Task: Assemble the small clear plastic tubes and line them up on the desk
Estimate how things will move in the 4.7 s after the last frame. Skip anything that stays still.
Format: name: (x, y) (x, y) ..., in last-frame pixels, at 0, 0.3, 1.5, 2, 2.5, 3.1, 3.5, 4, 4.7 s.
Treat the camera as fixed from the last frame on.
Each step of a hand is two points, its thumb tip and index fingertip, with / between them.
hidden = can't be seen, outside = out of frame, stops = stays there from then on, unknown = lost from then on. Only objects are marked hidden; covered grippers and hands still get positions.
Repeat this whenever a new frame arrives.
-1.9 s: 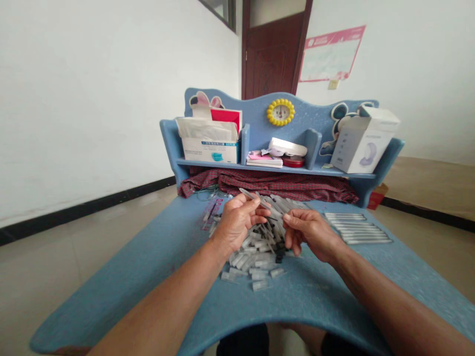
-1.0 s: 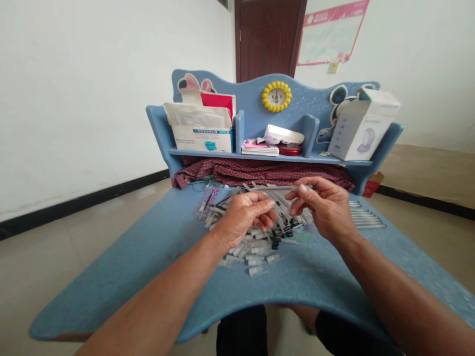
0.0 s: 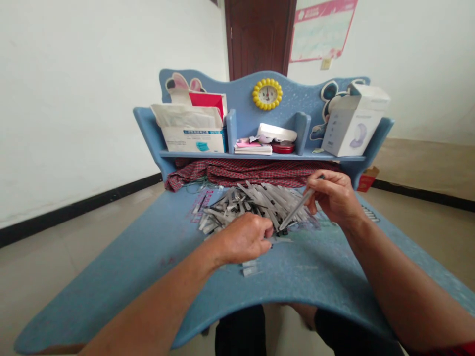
clear plastic pen tube: (298, 206) (297, 204) (284, 230) (282, 236) (282, 235) (283, 231) (282, 233) (282, 228) (285, 221)
left hand: (266, 246)/(269, 247) (269, 239)/(270, 238) (279, 254)/(279, 260) (277, 258)/(271, 265) (274, 260)/(273, 261) (276, 255)/(274, 261) (276, 255)/(272, 262) (275, 254)/(270, 257) (276, 236)/(268, 238)
right hand: (309, 184)/(310, 188) (306, 185)/(308, 189) (281, 224)/(285, 232) (279, 233)/(282, 240) (277, 231)/(280, 238) (281, 226)/(284, 233) (281, 229)/(282, 233) (280, 223)/(282, 228) (291, 216)/(290, 221)

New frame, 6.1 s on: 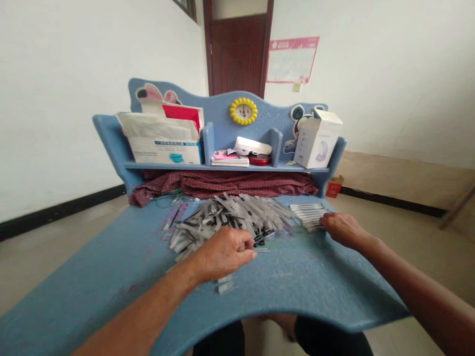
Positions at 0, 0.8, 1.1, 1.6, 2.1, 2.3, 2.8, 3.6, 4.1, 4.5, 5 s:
thin black pen refill: hidden hidden hidden hidden hidden (260, 245) (270, 248) (271, 253) (265, 247) (274, 245) (281, 249)
left hand: (253, 256)/(249, 259) (235, 251)/(232, 255) (224, 271)/(225, 272) (224, 292)/(223, 300) (225, 286)/(227, 291) (222, 272)/(223, 275) (222, 265)/(222, 267) (225, 265)/(224, 267) (224, 263)/(223, 266) (224, 263)/(224, 267) (225, 245)/(222, 247)
right hand: (329, 225)/(325, 229) (274, 265)/(279, 266) (260, 262)/(264, 264) (269, 244)/(271, 245) (269, 242)/(269, 245) (270, 242)/(274, 245) (282, 250)/(286, 254) (282, 261)/(285, 270) (263, 252)/(268, 260) (273, 252)/(280, 262) (286, 261)/(293, 270)

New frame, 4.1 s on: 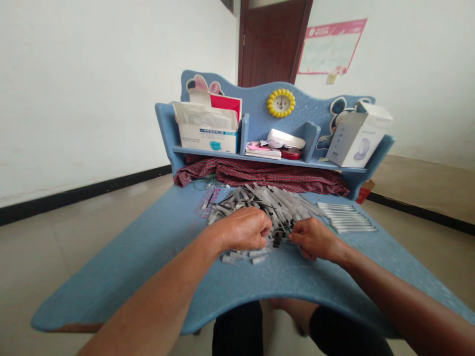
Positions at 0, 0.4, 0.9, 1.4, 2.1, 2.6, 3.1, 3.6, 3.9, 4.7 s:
clear plastic pen tube: hidden hidden (294, 209) (298, 218) (297, 229) (297, 231) (301, 236) (303, 241) stops
thin black pen refill: (294, 234) (303, 234) (311, 238) hidden hidden hidden hidden hidden hidden hidden
left hand: (259, 241)/(258, 243) (259, 241)/(259, 244) (260, 225)/(258, 226) (266, 215)/(262, 218) (268, 211)/(267, 213) (270, 216)/(269, 215) (270, 223)/(270, 225) (270, 227)/(270, 229) (267, 227)/(268, 230) (267, 229)/(268, 232)
right hand: (292, 238)/(298, 246) (302, 240)/(309, 250) (316, 251)/(322, 260) (314, 250)/(315, 255) (320, 253)/(318, 258) (325, 254)/(321, 260) (332, 255)/(328, 261) (335, 257)/(332, 264) (335, 257)/(334, 266) (336, 256)/(337, 265)

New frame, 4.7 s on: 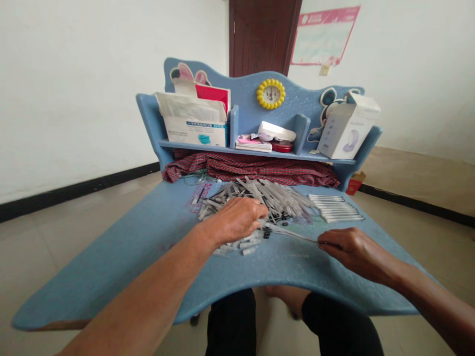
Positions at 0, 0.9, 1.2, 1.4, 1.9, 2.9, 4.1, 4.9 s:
clear plastic pen tube: (292, 233) (291, 235) (292, 237) (293, 238) (295, 238) (293, 220) (288, 209) (296, 214)
left hand: (256, 222)/(257, 225) (255, 225)/(257, 228) (254, 228)/(256, 232) (256, 229)/(258, 232) (261, 232)/(262, 236) unknown

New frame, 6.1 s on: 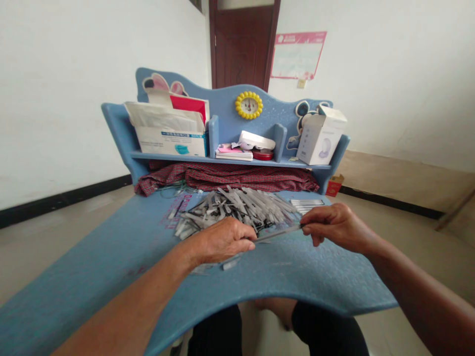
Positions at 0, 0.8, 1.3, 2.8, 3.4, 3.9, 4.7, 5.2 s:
clear plastic pen tube: (278, 233) (278, 234) (278, 235) (282, 228) (285, 222) (280, 230) (273, 236) (267, 238)
left hand: (254, 248)/(247, 256) (252, 249)/(246, 256) (252, 249)/(247, 256) (258, 240)/(253, 243) (268, 246)/(263, 248) (264, 258)/(265, 257) (265, 262)/(274, 263) (264, 260)/(270, 262)
right hand: (303, 231)/(301, 231) (302, 230)/(307, 240) (302, 228)/(307, 241) (303, 218)/(311, 234) (281, 223)/(279, 229) (273, 234)/(276, 243) (267, 243)/(270, 253) (266, 244)/(268, 254)

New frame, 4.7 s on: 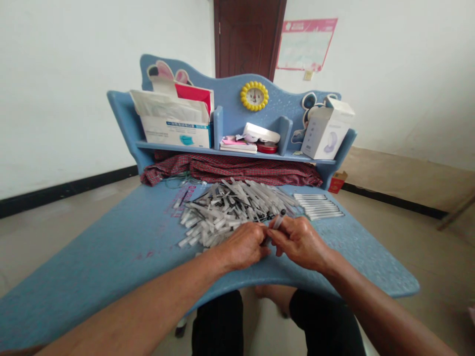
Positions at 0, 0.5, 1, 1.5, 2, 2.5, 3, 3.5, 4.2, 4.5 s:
clear plastic pen tube: (275, 226) (269, 228) (284, 221) (286, 224) (322, 218) (323, 217) (324, 221) (323, 221) (319, 216) (319, 216)
left hand: (267, 251)/(275, 252) (266, 249)/(272, 251) (267, 249)/(264, 248) (266, 245)/(263, 249) (268, 246)/(268, 244) (267, 243)/(266, 243) (261, 225)/(258, 230) (256, 217)/(254, 222) (250, 212)/(248, 218) (246, 209)/(245, 215)
right hand: (269, 232)/(272, 242) (268, 234)/(270, 243) (283, 214)/(284, 223) (290, 232)/(282, 228) (332, 219)/(330, 220) (334, 218)/(330, 218) (335, 221)/(330, 219) (335, 219)/(329, 221) (312, 217)/(312, 218) (272, 197)/(276, 197)

